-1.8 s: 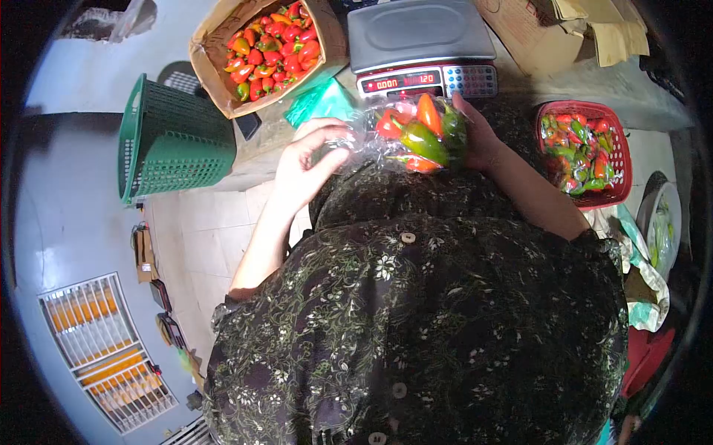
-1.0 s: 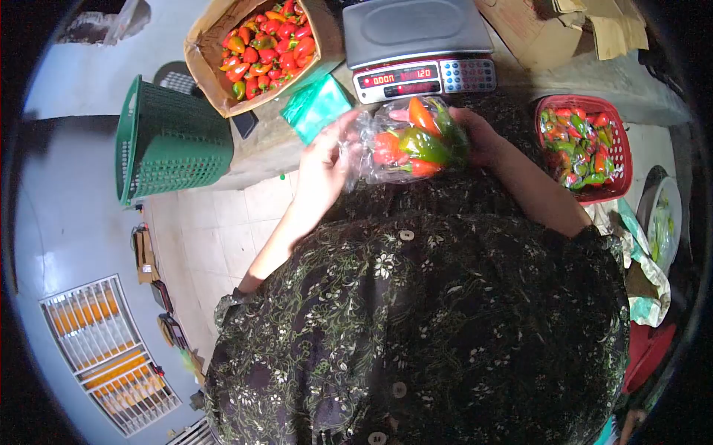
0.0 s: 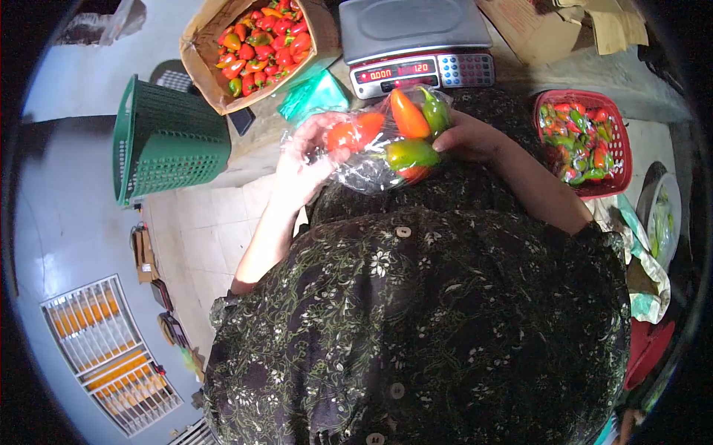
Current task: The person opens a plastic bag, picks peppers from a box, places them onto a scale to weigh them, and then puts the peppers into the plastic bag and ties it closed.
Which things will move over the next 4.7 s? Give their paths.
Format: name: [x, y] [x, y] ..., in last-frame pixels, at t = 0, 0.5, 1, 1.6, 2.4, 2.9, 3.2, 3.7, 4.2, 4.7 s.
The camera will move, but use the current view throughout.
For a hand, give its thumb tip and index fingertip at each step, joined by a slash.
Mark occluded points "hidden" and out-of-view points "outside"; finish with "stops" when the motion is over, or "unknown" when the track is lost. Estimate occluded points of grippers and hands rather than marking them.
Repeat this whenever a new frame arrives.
clear plastic bag of peppers: [392, 138] [391, 144] [405, 141] [418, 155] [402, 146] [404, 158] [416, 153] [414, 140] [416, 147] [399, 130]
left hand: [350, 157]/[345, 124] [370, 162]/[366, 133] [384, 137]/[376, 124] [392, 174]/[394, 150] [371, 175]/[361, 143] [364, 189]/[364, 153] [395, 171]/[390, 109] [257, 132]/[244, 103] [411, 131]/[415, 123] [333, 80]/[342, 71]
right hand: [437, 151]/[401, 118] [419, 154]/[396, 131] [446, 115]/[396, 107] [439, 151]/[395, 126] [441, 136]/[397, 117] [438, 135]/[394, 115] [441, 116]/[390, 118] [450, 100]/[406, 111] [426, 94]/[399, 111] [425, 117]/[393, 111]

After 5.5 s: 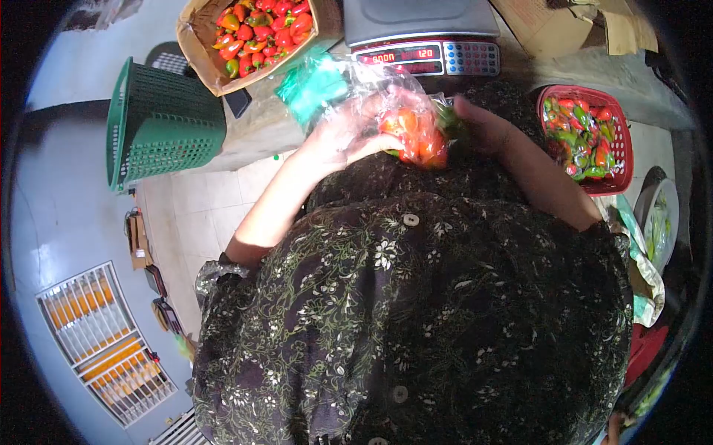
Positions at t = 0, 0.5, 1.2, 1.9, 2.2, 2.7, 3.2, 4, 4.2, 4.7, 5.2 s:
clear plastic bag of peppers: [414, 129] [429, 127] [417, 119] [390, 87] [387, 106] [405, 124] [412, 122] [412, 108] [408, 111] [441, 107] [430, 134]
left hand: [408, 146]/[412, 102] [422, 139]/[415, 86] [414, 145]/[405, 97] [388, 51]/[403, 30] [369, 0]/[385, 2] [417, 106]/[412, 92] [417, 122]/[410, 111] [431, 48]/[435, 53] [437, 34]/[436, 43] [398, 77]/[407, 75] [385, 148]/[385, 118]
right hand: [450, 109]/[418, 123] [451, 85]/[411, 113] [423, 138]/[425, 73] [421, 114]/[392, 43] [387, 55]/[380, 49] [415, 85]/[399, 68] [432, 120]/[424, 82] [452, 125]/[411, 67] [403, 135]/[385, 113] [433, 35]/[422, 62] [420, 110]/[409, 107]

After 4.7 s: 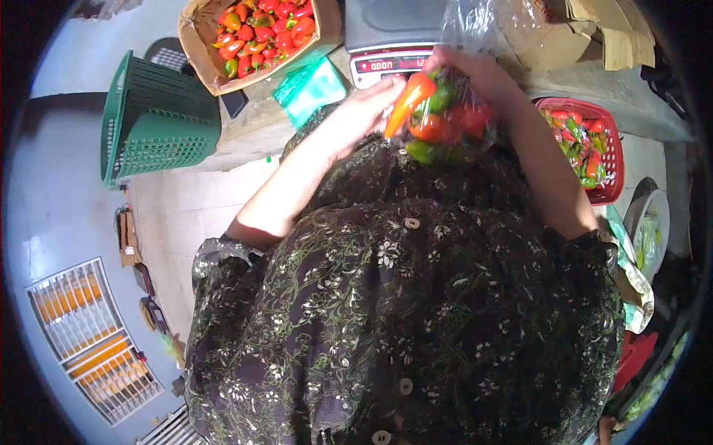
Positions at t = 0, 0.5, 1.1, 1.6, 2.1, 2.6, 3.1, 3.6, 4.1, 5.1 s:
clear plastic bag of peppers: [439, 117] [427, 142] [391, 127] [389, 131] [389, 118] [392, 151] [419, 137] [415, 139] [407, 153] [419, 165]
left hand: [400, 86]/[407, 84] [383, 154]/[385, 125] [348, 112]/[356, 99] [387, 135]/[394, 111] [335, 96]/[355, 80] [347, 110]/[367, 107] [416, 130]/[404, 78] [408, 105]/[405, 108] [387, 59]/[403, 43] [438, 111]/[448, 99]
right hand: [436, 48]/[423, 73] [419, 119]/[407, 115] [411, 125]/[404, 115] [415, 134]/[426, 139] [432, 88]/[421, 93] [417, 120]/[415, 127] [407, 85]/[395, 77] [432, 89]/[398, 88] [409, 115]/[393, 127] [412, 114]/[393, 111]

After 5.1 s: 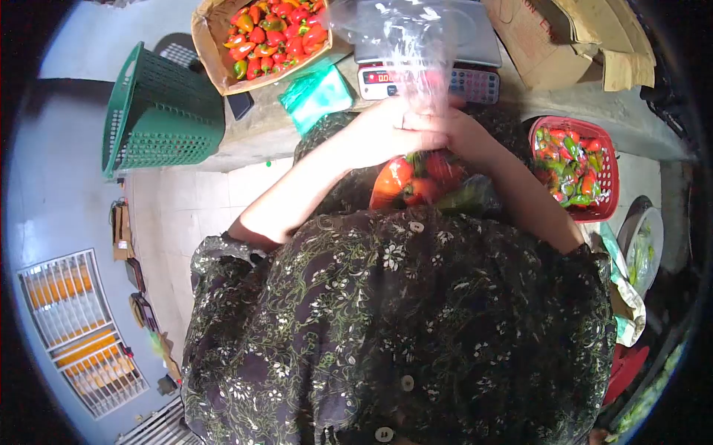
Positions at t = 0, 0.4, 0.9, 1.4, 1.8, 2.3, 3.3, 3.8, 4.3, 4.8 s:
clear plastic bag of peppers: [423, 176] [401, 187] [425, 146] [414, 184] [431, 177] [445, 200] [386, 137] [377, 131] [412, 119] [408, 118]
left hand: [445, 126]/[454, 114] [447, 117]/[467, 107] [389, 81]/[416, 88] [417, 204]/[420, 175] [430, 155]/[439, 154] [455, 175]/[458, 144] [374, 113]/[400, 109] [351, 102]/[407, 118] [380, 146]/[381, 99] [377, 161]/[371, 107]
right hand: [419, 126]/[400, 123] [393, 186]/[389, 168] [434, 94]/[429, 90] [382, 143]/[375, 121] [440, 166]/[401, 116] [418, 242]/[395, 222] [403, 98]/[412, 93] [397, 94]/[400, 84] [429, 81]/[420, 87] [431, 83]/[415, 87]

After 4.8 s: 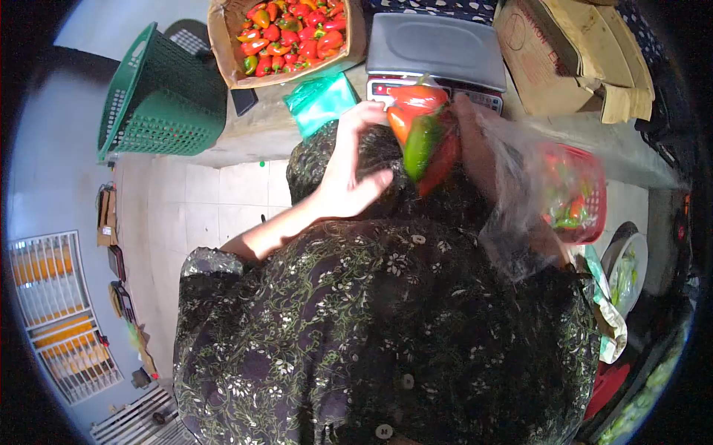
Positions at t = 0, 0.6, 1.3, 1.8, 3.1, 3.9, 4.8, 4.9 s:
clear plastic bag of peppers: [423, 136] [418, 137] [430, 175] [407, 197] [396, 192] [324, 110] [391, 194] [397, 195]
left hand: [393, 174]/[395, 122] [373, 124]/[416, 118] [406, 123]/[414, 134] [215, 57]/[226, 43] [369, 176]/[377, 175] [366, 141]/[387, 156] [347, 155]/[387, 109] [354, 170]/[391, 121]
right hand: [447, 104]/[429, 105] [433, 120]/[422, 108] [411, 169]/[398, 161] [394, 177]/[404, 194] [387, 151]/[385, 142] [336, 91]/[345, 83] [378, 166]/[379, 168] [376, 167]/[376, 166]

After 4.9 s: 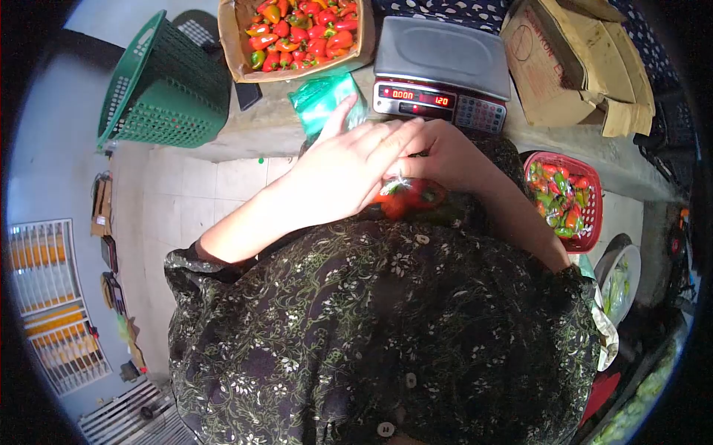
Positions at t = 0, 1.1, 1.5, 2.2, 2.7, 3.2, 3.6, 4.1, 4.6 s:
clear plastic bag of peppers: [410, 198] [375, 168] [392, 136] [359, 85] [396, 119] [357, 164] [400, 136] [360, 85] [382, 169]
left hand: [368, 171]/[409, 125] [392, 134]/[396, 128] [374, 116]/[369, 109] [419, 142]/[424, 143] [395, 117]/[384, 132] [401, 141]/[402, 139] [384, 122]/[369, 125] [391, 137]/[399, 126] [372, 140]/[371, 132]
right hand: [391, 169]/[389, 169] [412, 123]/[397, 121] [418, 117]/[413, 112] [406, 93]/[404, 110] [407, 111]/[412, 109] [396, 116]/[388, 134] [403, 117]/[404, 117] [400, 94]/[376, 91] [407, 142]/[400, 140]

